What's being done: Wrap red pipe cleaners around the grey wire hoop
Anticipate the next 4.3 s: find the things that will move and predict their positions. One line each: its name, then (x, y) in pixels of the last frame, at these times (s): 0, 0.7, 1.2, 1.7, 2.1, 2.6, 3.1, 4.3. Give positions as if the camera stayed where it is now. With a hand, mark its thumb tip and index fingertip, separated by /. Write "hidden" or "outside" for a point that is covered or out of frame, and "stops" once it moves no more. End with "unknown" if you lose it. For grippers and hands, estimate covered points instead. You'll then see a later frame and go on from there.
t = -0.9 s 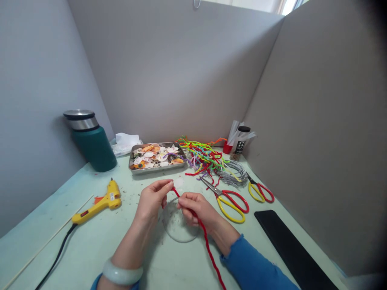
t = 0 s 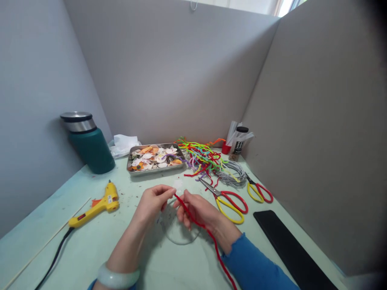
grey wire hoop with a red-wrapped end: (180, 224) (182, 222) (186, 218) (178, 215) (178, 212) (178, 211) (175, 210) (179, 218)
long red pipe cleaner: (212, 236) (223, 242) (230, 258) (222, 256) (216, 254) (207, 252) (206, 240) hidden
right hand: (182, 194)/(175, 208) (188, 193)/(192, 199) (190, 190)/(188, 193) (179, 191)/(176, 195) (180, 193)/(175, 195) (175, 191)/(175, 192) (180, 190)/(179, 192) (203, 171)/(201, 173)

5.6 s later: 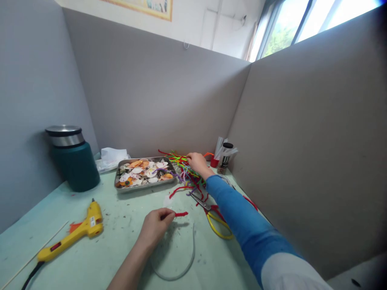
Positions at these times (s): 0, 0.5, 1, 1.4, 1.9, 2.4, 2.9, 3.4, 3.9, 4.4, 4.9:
grey wire hoop with a red-wrapped end: (172, 247) (172, 255) stops
red pipe cleaner: (187, 157) (198, 133) (178, 193) (181, 197) (177, 195) (167, 201) (163, 197) (161, 199) (151, 223) (153, 227) (163, 228)
left hand: (175, 213)/(176, 218) (176, 218)/(178, 222) (172, 209)/(172, 203) (180, 209)/(180, 215) (168, 204)/(168, 200) (159, 197)/(158, 197) (150, 194)/(152, 191) (148, 197)/(148, 193) (157, 198)/(158, 193) (162, 202)/(163, 199) (175, 209)/(172, 214)
right hand: (189, 160)/(186, 160) (196, 133)/(193, 136) (180, 185)/(177, 186) (185, 188)/(181, 190) (191, 185)/(190, 186) (179, 196)/(179, 197) (178, 198)/(179, 198) (173, 205)/(175, 207) (219, 218)/(218, 214) (213, 213)/(210, 210) (174, 203)/(173, 208)

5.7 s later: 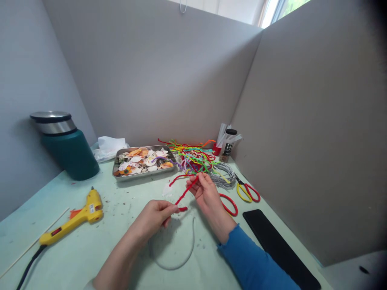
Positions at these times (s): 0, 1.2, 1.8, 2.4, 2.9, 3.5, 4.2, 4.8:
red pipe cleaner: (184, 193) (184, 191) (185, 189) (182, 183) stops
left hand: (180, 206)/(179, 217) (178, 206)/(174, 220) (178, 203)/(179, 204) (176, 201)/(172, 208) (177, 198)/(173, 205) (178, 201)/(174, 206) (178, 201)/(173, 206) (178, 204)/(174, 211)
right hand: (199, 174)/(199, 177) (186, 181)/(185, 184) (188, 179)/(188, 183) (174, 196)/(177, 199) (173, 195)/(177, 199) (176, 191)/(179, 196) (176, 190)/(178, 195) (179, 187)/(179, 191)

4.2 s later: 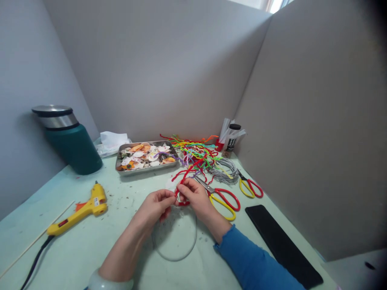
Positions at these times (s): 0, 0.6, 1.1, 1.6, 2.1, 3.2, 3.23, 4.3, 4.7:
grey wire hoop with a red-wrapped end: (174, 233) (174, 233) (174, 233) (174, 233) (174, 233) (175, 237) (175, 236) (173, 217) (173, 219)
red pipe cleaner: (184, 177) (184, 177) (175, 193) (166, 200) (183, 215) (202, 213) (202, 212) (185, 231) (185, 231)
left hand: (180, 196)/(176, 200) (181, 198)/(176, 206) (176, 189)/(174, 188) (172, 187)/(171, 189) (181, 193)/(179, 194) (172, 205)/(175, 208) (172, 204)/(175, 208) (169, 190)/(172, 191) (173, 189)/(171, 193)
right hand: (179, 185)/(181, 190) (182, 182)/(181, 186) (177, 198)/(179, 201) (172, 196)/(173, 203) (180, 185)/(180, 190) (182, 186)/(186, 190) (182, 185)/(186, 190) (173, 195)/(172, 201) (173, 196)/(170, 200)

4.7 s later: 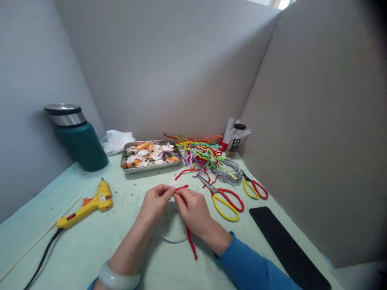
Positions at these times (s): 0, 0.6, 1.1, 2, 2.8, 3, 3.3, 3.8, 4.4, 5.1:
grey wire hoop with a red-wrapped end: (177, 217) (181, 217) (183, 219) (180, 221) (179, 224) (178, 223) (178, 221) (177, 224) (178, 227) (181, 221)
red pipe cleaner: (188, 230) (185, 227) (191, 227) (187, 231) (195, 229) (165, 234) (165, 237) (167, 232) (182, 184) (179, 176)
right hand: (177, 195)/(174, 198) (177, 194)/(174, 200) (176, 195)/(176, 201) (176, 199)/(174, 198) (181, 199)/(178, 200) (181, 204)/(175, 214) (177, 202)/(176, 209) (173, 204)/(176, 210) (181, 189)/(181, 186) (178, 192)/(178, 190)

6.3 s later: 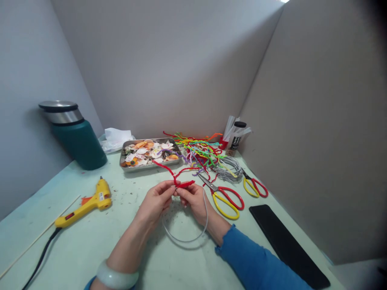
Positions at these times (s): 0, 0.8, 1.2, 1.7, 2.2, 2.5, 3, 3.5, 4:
grey wire hoop with a red-wrapped end: (185, 215) (186, 215) (189, 217) (185, 214) (179, 211) (179, 213) stops
red pipe cleaner: (169, 170) (173, 165) (174, 165) (169, 167) (172, 165) (174, 164) (181, 164) (173, 168) (181, 164)
left hand: (179, 187)/(179, 183) (179, 188)/(179, 182) (181, 187)/(180, 183) (180, 187)/(177, 189) (178, 186)/(177, 189) (180, 187)/(181, 188) stops
right hand: (178, 189)/(176, 191) (180, 188)/(178, 188) (179, 188)/(180, 191) (178, 189)/(178, 182) (191, 176)/(186, 176) (179, 184)/(178, 184) (181, 185)/(181, 187) (181, 189)/(178, 189) (182, 185)/(182, 187)

